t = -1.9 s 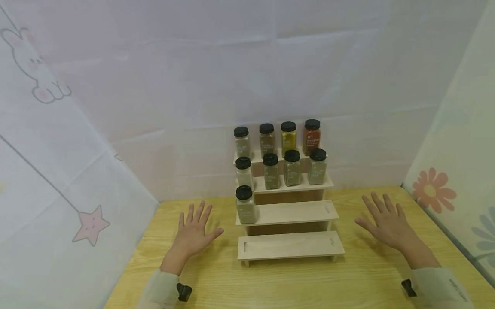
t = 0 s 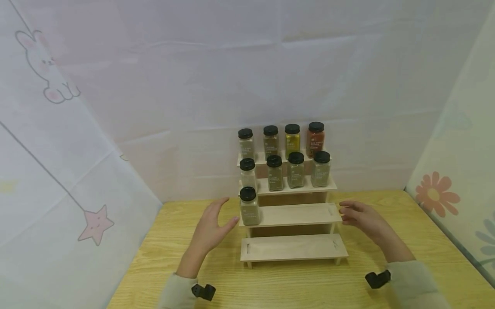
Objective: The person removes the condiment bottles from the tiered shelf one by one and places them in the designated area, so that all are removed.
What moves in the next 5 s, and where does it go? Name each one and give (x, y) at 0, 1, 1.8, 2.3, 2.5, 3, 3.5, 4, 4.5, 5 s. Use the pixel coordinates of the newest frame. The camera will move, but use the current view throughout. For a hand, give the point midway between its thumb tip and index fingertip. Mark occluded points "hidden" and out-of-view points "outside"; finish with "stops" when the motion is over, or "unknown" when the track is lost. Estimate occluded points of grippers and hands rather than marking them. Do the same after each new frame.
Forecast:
black-lidded jar of tan spice: (249, 207) (249, 207) (249, 207) (249, 206) (249, 206) (243, 206) (231, 207) (220, 208) (223, 211) (225, 214)
left hand: (228, 207) (238, 200) (244, 199) (244, 198) (245, 198) (238, 197) (226, 199) (216, 201) (217, 204) (220, 206)

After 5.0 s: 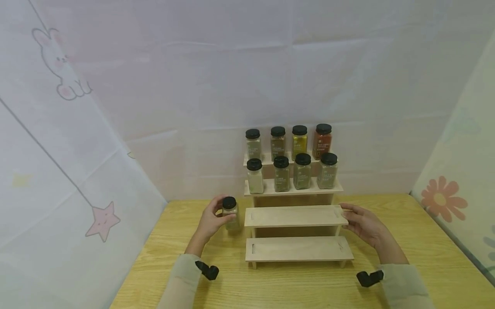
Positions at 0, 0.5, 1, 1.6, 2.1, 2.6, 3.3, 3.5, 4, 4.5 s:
left hand: (226, 206) (224, 207) (227, 208) (223, 195) (233, 178) (240, 170) (248, 167) (250, 167) (250, 168) (246, 167)

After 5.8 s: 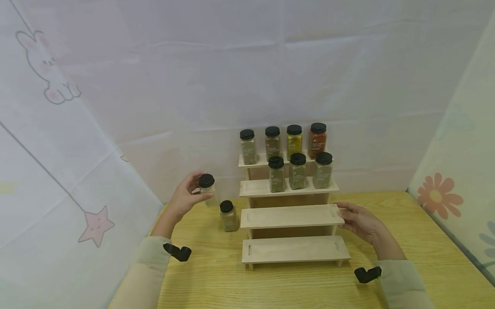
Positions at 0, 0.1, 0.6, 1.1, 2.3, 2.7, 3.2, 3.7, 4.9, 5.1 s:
black-lidded jar of off-white powder: (209, 190) (207, 192) (204, 202) (206, 211) (210, 217) stops
left hand: (203, 184) (201, 186) (198, 197) (200, 204) (204, 209) (213, 190) (230, 177) (245, 170) (266, 168) (267, 168)

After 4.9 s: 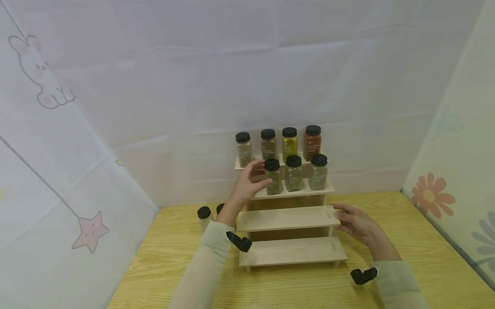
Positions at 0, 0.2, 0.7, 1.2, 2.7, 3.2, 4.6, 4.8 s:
black-lidded jar of olive-brown spice: (273, 177) (273, 176) (273, 177) (273, 177) (236, 184) (216, 188) (183, 207) (183, 210)
left hand: (262, 171) (263, 170) (266, 170) (268, 170) (231, 177) (210, 181) (177, 202) (176, 204)

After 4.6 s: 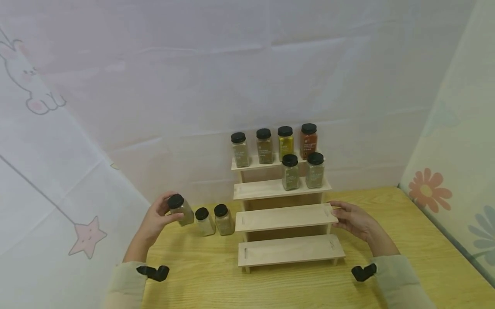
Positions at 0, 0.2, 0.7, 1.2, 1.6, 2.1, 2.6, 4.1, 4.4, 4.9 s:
black-lidded jar of olive-brown spice: (180, 209) (181, 211) (182, 217) (186, 222) stops
left hand: (174, 205) (174, 207) (177, 212) (179, 216) (181, 218) (180, 216) (184, 194) (237, 179) (245, 178) (262, 174)

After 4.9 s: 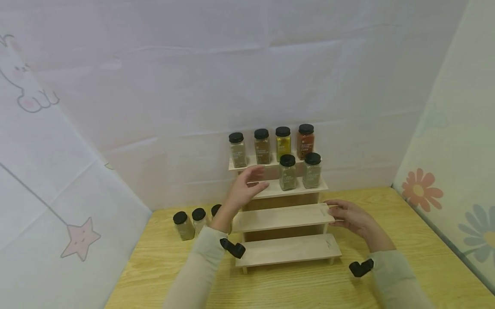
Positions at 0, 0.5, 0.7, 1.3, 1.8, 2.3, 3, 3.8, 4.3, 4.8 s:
black-lidded jar of green spice: (288, 173) (288, 173) (288, 173) (288, 172) (285, 175) (270, 179) (246, 186) (229, 205) (218, 214) (216, 224)
left hand: (260, 174) (272, 170) (274, 168) (282, 165) (281, 167) (265, 172) (241, 180) (224, 200) (212, 209) (209, 220)

